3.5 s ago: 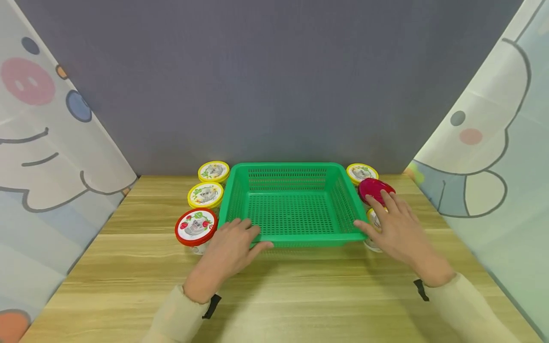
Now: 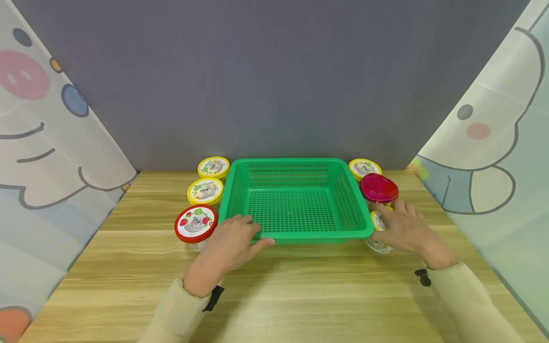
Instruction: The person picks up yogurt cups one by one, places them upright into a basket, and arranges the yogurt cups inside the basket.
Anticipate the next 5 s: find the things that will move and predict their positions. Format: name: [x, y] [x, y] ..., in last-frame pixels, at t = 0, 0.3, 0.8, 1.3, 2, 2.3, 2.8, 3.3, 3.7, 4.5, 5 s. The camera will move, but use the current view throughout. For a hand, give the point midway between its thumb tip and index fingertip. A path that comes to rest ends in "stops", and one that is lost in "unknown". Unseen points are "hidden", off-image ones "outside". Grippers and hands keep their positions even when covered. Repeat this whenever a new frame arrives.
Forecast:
yellow-lidded yogurt cup: [383, 229] [383, 229] [384, 231] [388, 227] [394, 214] [393, 206] [380, 192] [362, 180] [352, 174] [336, 171] [327, 175]
right hand: [369, 222] [372, 222] [371, 224] [378, 221] [388, 205] [384, 195] [373, 180] [353, 169] [341, 164] [325, 162] [315, 167]

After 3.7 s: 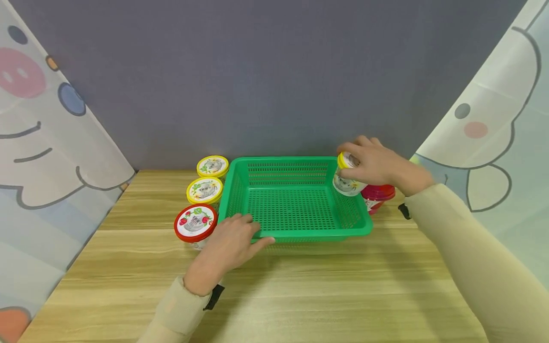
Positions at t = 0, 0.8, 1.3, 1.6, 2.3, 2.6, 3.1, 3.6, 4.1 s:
yellow-lidded yogurt cup: [351, 172] [335, 170] [326, 174] [324, 180] [321, 186] stops
right hand: [341, 163] [324, 161] [314, 166] [311, 172] [308, 181] [306, 184] [304, 183] [305, 182] [306, 177]

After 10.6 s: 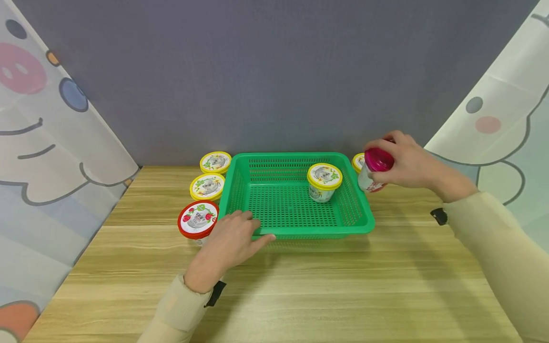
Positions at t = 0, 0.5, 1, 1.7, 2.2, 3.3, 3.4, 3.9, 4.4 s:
magenta-lidded yogurt cup: [377, 169] [364, 172] [352, 178] [341, 191] [337, 200] [331, 206] stops
right hand: [373, 162] [359, 168] [347, 175] [335, 189] [331, 198] [321, 209] [320, 209] [318, 210] [316, 203]

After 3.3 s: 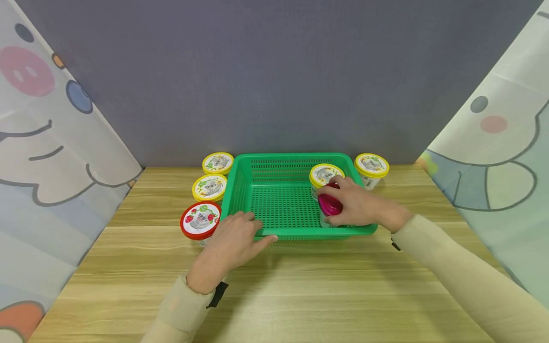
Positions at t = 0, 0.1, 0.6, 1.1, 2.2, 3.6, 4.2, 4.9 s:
right hand: [323, 209] [323, 210] [320, 211] [319, 204] [334, 177] [358, 150] unknown

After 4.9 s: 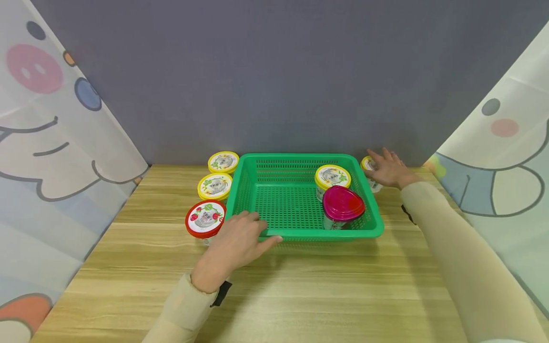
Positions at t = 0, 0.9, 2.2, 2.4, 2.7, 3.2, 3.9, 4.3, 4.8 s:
yellow-lidded yogurt cup: [376, 173] [378, 179] [383, 190] [385, 188] [388, 184] [386, 171] [376, 163] [363, 162] [348, 160]
right hand: [369, 158] [369, 169] [372, 182] [376, 180] [380, 173] [382, 158] [370, 149] [357, 149] [341, 148]

